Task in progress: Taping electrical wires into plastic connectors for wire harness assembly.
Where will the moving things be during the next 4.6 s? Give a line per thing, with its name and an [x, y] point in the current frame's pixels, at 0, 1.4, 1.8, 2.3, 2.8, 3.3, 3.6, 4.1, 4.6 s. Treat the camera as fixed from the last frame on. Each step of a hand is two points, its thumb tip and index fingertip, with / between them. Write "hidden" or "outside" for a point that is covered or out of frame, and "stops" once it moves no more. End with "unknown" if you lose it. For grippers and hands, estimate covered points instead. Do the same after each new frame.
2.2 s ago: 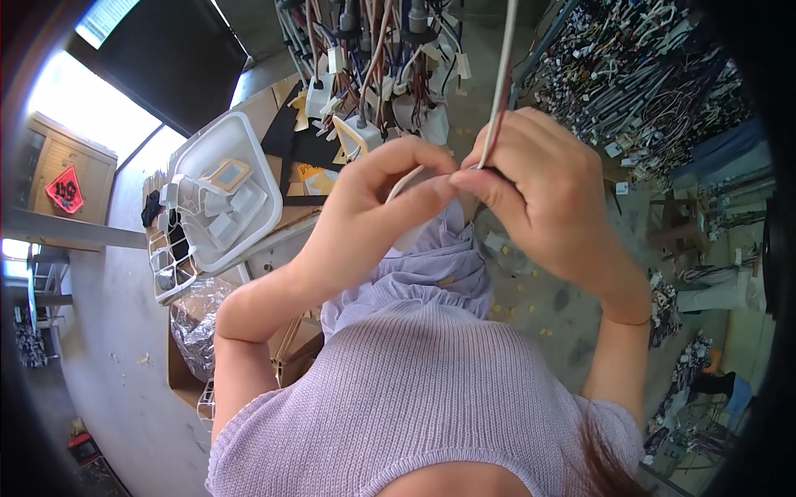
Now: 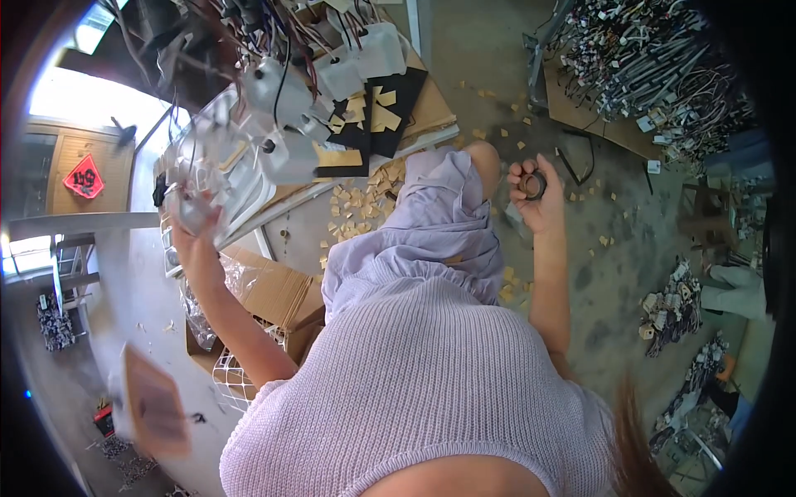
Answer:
gray tape roll: [532, 186] [458, 201] [443, 193] [408, 168] [396, 152] [462, 159] [395, 171] [412, 180] [426, 160]
white wired plastic housing: [195, 205] [412, 199] [410, 166] [424, 250] [398, 237] [400, 173] [406, 160] [388, 252] [416, 192]
left hand: [211, 208]/[193, 190] [421, 232]/[425, 164] [426, 193]/[413, 137] [400, 255]/[468, 287] [360, 242]/[428, 296] [414, 207]/[442, 187] [428, 184]/[424, 149] [361, 243]/[427, 296] [429, 199]/[453, 205]
right hand: [542, 155]/[534, 171] [453, 253]/[441, 171] [449, 245]/[426, 168] [451, 209]/[400, 128] [435, 191]/[417, 187] [463, 187]/[434, 154] [421, 199]/[425, 167] [444, 237]/[385, 184] [439, 161]/[424, 142]

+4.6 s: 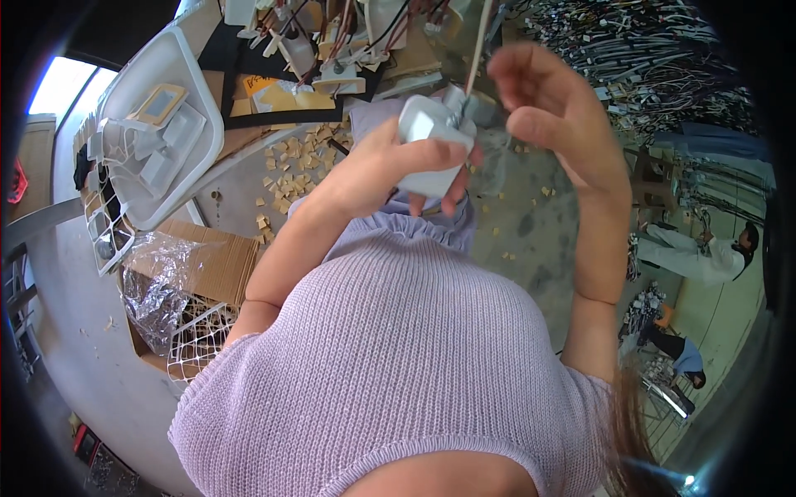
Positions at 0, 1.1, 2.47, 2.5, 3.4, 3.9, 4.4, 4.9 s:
gray tape roll: [483, 113] [475, 96] hidden hidden [567, 136] [539, 183] [481, 231] [514, 131]
white wired plastic housing: [434, 144] [403, 151] hidden hidden hidden hidden hidden hidden
left hand: [458, 154]/[470, 161] [424, 118]/[437, 130] [197, 80]/[187, 47] [197, 92]/[172, 60] [465, 89]/[494, 75] [482, 115]/[488, 76] [458, 96]/[486, 77] [466, 162]/[484, 90]
right hand: [517, 121]/[468, 91] [454, 137]/[438, 87] [496, 5]/[462, 10] [481, 1]/[451, 8] [601, 123]/[561, 95] [532, 227]/[529, 143] [475, 273]/[469, 194] [479, 176]/[511, 99]

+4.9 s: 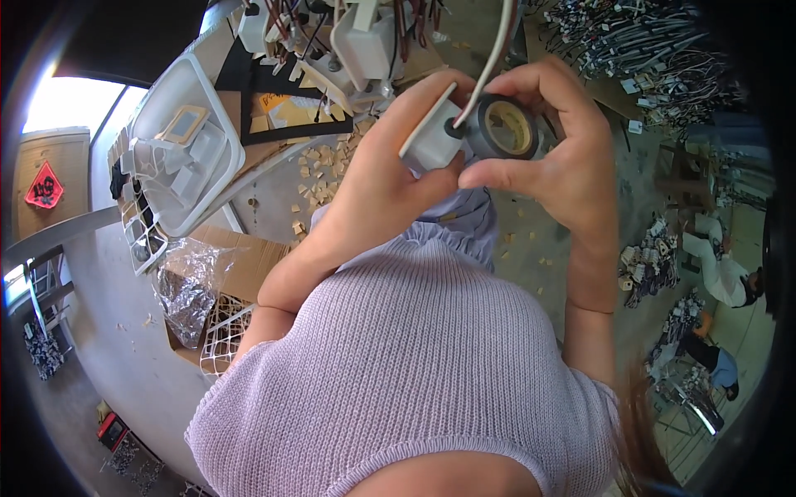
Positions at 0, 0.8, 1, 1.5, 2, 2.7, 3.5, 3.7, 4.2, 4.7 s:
gray tape roll: [502, 128] [439, 169] [396, 75] [422, 106] [489, 104] [421, 106] [471, 124] [507, 111] [421, 135] [416, 89]
white wired plastic housing: [433, 132] [445, 110] [459, 142] [450, 188] [452, 141] [449, 194] [441, 191] [427, 153] [435, 204] [417, 165]
left hand: [457, 166]/[466, 88] [453, 137]/[444, 64] [465, 160]/[484, 114] [395, 200]/[475, 246] [449, 181]/[474, 156] [383, 169]/[476, 218] [417, 119]/[496, 189] [434, 147]/[470, 143] [439, 177]/[474, 172] [416, 132]/[435, 135]
right hand: [470, 179]/[495, 94] [472, 217]/[466, 58] [505, 120]/[473, 42] [467, 143]/[444, 129] [496, 133]/[458, 105] [478, 219]/[393, 91] [474, 189]/[430, 103] [482, 147]/[464, 111] [456, 197]/[390, 82] [448, 131]/[438, 89]

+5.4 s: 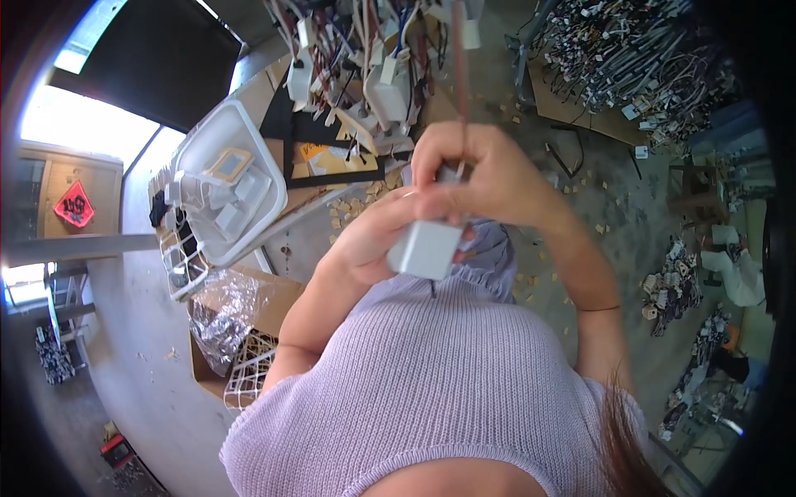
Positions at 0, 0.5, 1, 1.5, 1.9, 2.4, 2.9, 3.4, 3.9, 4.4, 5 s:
gray tape roll: [450, 174] [496, 173] [535, 173] [567, 175] [556, 210] [561, 203] [564, 197] [533, 112] [531, 125] [521, 105] [509, 103]
white wired plastic housing: [427, 244] [371, 271] [203, 125] [602, 95] hidden hidden hidden hidden hidden hidden hidden
white wired plastic housing: hidden hidden hidden [514, 113] [481, 137] [471, 147] [453, 147] [476, 157] [464, 176] [466, 173] [448, 177]
left hand: [438, 198]/[462, 209] [399, 279]/[406, 267] [208, 152]/[170, 157] [382, 158]/[325, 116] [504, 120]/[512, 100] [469, 99]/[496, 94] [483, 180]/[465, 105] [492, 182]/[460, 108] [480, 179]/[476, 135] [473, 174]/[467, 142] [443, 152]/[485, 147]
right hand: [426, 206]/[423, 185] [425, 275]/[438, 254] [426, 71]/[414, 67] [576, 136]/[542, 134] [551, 168]/[517, 180] [485, 243]/[472, 249] [574, 153]/[556, 186] [493, 106]/[486, 95] [493, 109]/[488, 102] [469, 94]/[469, 86] [472, 135]/[464, 122]

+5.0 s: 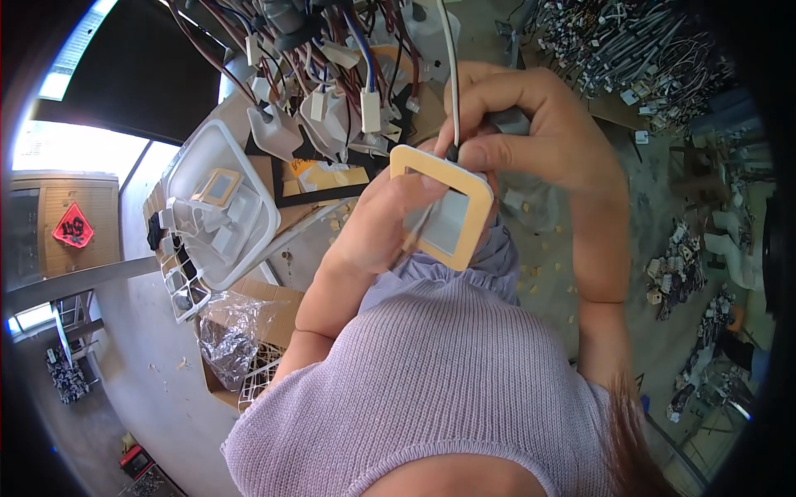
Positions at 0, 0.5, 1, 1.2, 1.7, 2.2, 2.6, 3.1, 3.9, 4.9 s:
gray tape roll: [506, 123] [521, 185] [528, 231] [529, 235] [514, 255] [540, 247] [542, 228] [532, 160] [420, 191] [453, 121]
white wired plastic housing: [440, 205] [425, 123] [477, 153] [476, 159] [492, 212] [478, 159] [463, 164] [460, 171] [455, 128] [476, 226]
left hand: [433, 182]/[480, 166] [417, 106]/[426, 88] [474, 130]/[491, 129] [476, 138]/[495, 135] [495, 196]/[491, 149] [468, 153]/[479, 96] [501, 196]/[495, 105] [479, 202]/[477, 130] [496, 192]/[497, 133] [436, 244]/[524, 256]
right hand: [464, 164]/[455, 146] [460, 188]/[469, 175] [483, 234]/[493, 219] [485, 240]/[496, 226] [486, 271]/[494, 224] [531, 296]/[537, 204] [530, 275]/[533, 177] [506, 210]/[519, 128] [563, 249]/[512, 90] [499, 159]/[484, 165]

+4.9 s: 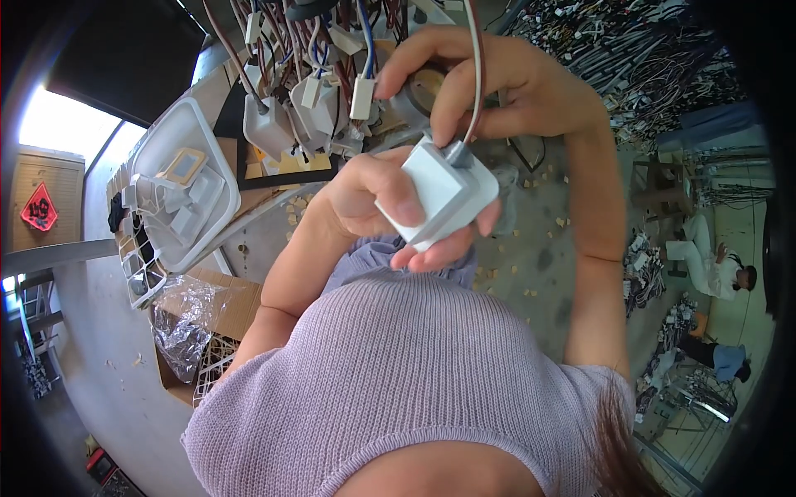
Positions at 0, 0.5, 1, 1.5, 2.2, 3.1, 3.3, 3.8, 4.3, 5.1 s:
gray tape roll: [423, 96] [474, 143] [465, 138] [423, 94] [447, 128] [433, 192] [427, 156] hidden hidden hidden
white wired plastic housing: [439, 193] [425, 132] [454, 230] [435, 141] [427, 150] [449, 239] [417, 233] [401, 219] [205, 123] hidden
left hand: [400, 206]/[486, 227] [446, 164]/[451, 124] [406, 221]/[509, 277] [456, 174]/[463, 150] [450, 180]/[450, 148] [445, 258]/[484, 232] [388, 262]/[463, 259] [399, 256]/[428, 185] [218, 144]/[186, 126] [455, 107]/[463, 93]
right hand: [464, 135]/[450, 137] [486, 185]/[459, 131] [543, 231]/[415, 144] [557, 138]/[487, 135] [524, 128]/[468, 133] [426, 204]/[385, 142] [411, 215]/[402, 169] [449, 223]/[462, 215] [436, 79]/[420, 87] [522, 165]/[501, 169]

